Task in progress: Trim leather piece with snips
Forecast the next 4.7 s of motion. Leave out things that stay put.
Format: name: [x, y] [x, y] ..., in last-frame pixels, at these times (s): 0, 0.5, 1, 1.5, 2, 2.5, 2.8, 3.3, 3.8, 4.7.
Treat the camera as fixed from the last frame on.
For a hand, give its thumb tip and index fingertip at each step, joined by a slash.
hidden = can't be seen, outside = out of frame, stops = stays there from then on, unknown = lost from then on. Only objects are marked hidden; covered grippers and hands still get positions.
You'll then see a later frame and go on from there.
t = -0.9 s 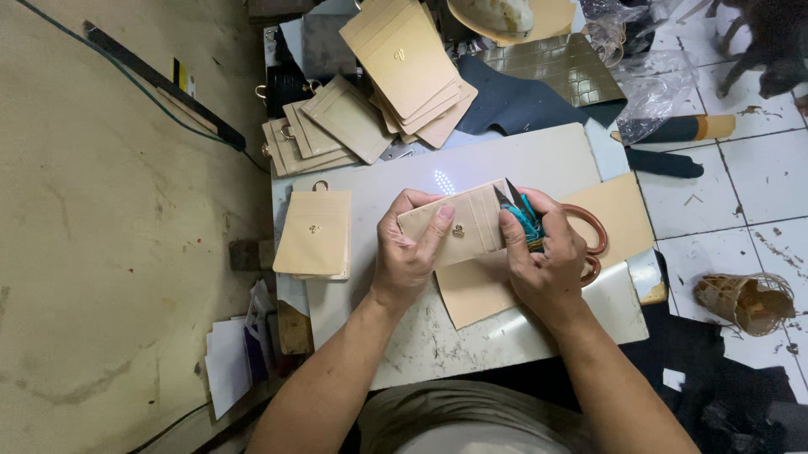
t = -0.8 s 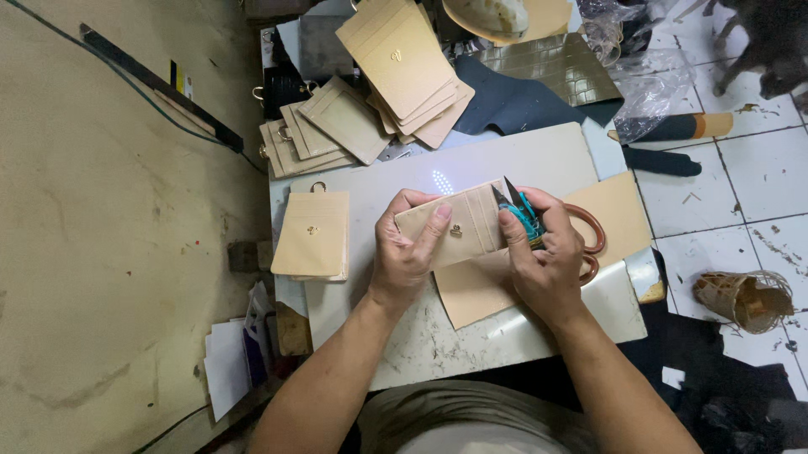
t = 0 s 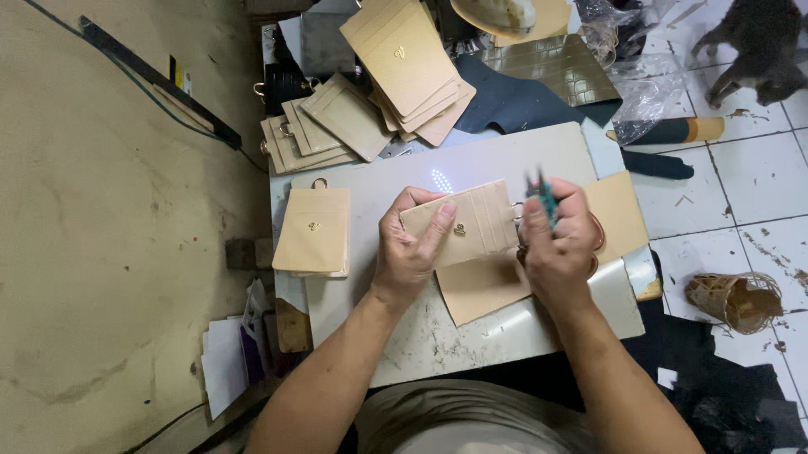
beige leather card holder: [460, 224] [445, 212] [442, 209] [440, 208] [450, 214] [454, 216] [458, 219] stops
teal thread snips: [544, 199] [557, 185] [550, 198] [545, 213] [586, 203] [579, 205] [528, 210] [527, 209] [531, 210] [520, 213]
left hand: [456, 206]/[449, 202] [427, 193]/[421, 191] [418, 193]/[412, 189] [420, 192]/[414, 189] [437, 197]/[430, 192] [447, 202]/[440, 197] [457, 204]/[450, 198] [457, 204]/[452, 200] [450, 204]/[445, 200] [457, 207]/[451, 201]
right hand: [530, 197]/[532, 186] [555, 186]/[548, 174] [538, 195]/[543, 177] [513, 204]/[519, 201] [608, 189]/[537, 190] [546, 185]/[553, 206] [508, 207]/[518, 176] [505, 208]/[520, 171] [510, 208]/[527, 172] [501, 212]/[516, 176]

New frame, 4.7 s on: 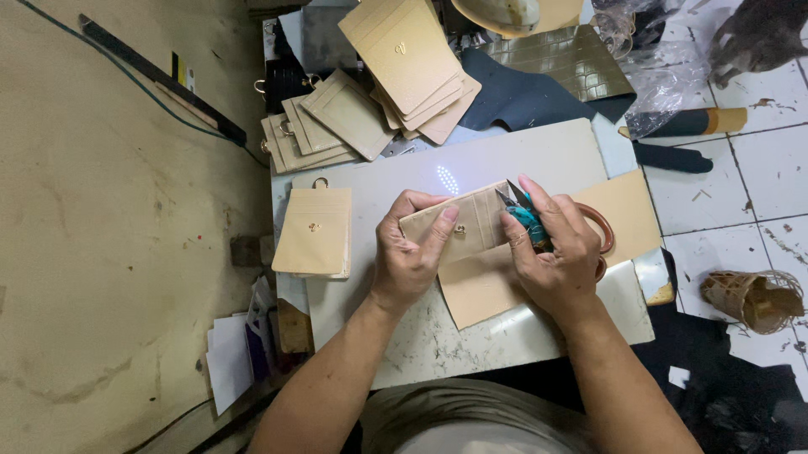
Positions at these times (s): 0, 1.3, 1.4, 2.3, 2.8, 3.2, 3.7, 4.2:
teal thread snips: [524, 216] [530, 216] [527, 217] [538, 218] [521, 217] [555, 209] [545, 200] [568, 201]
left hand: [459, 209]/[453, 203] [461, 213]/[456, 206] [458, 212]/[453, 205] [461, 212]/[455, 205] [457, 210]/[451, 204] [470, 222]/[467, 214] [480, 235]/[485, 226] [445, 215]/[439, 204]
right hand: [504, 214]/[521, 177] [507, 213]/[522, 175] [504, 214]/[519, 177] [515, 214]/[531, 179] [498, 213]/[514, 180] [507, 213]/[522, 203] [508, 194]/[515, 201] [522, 192]/[527, 189]

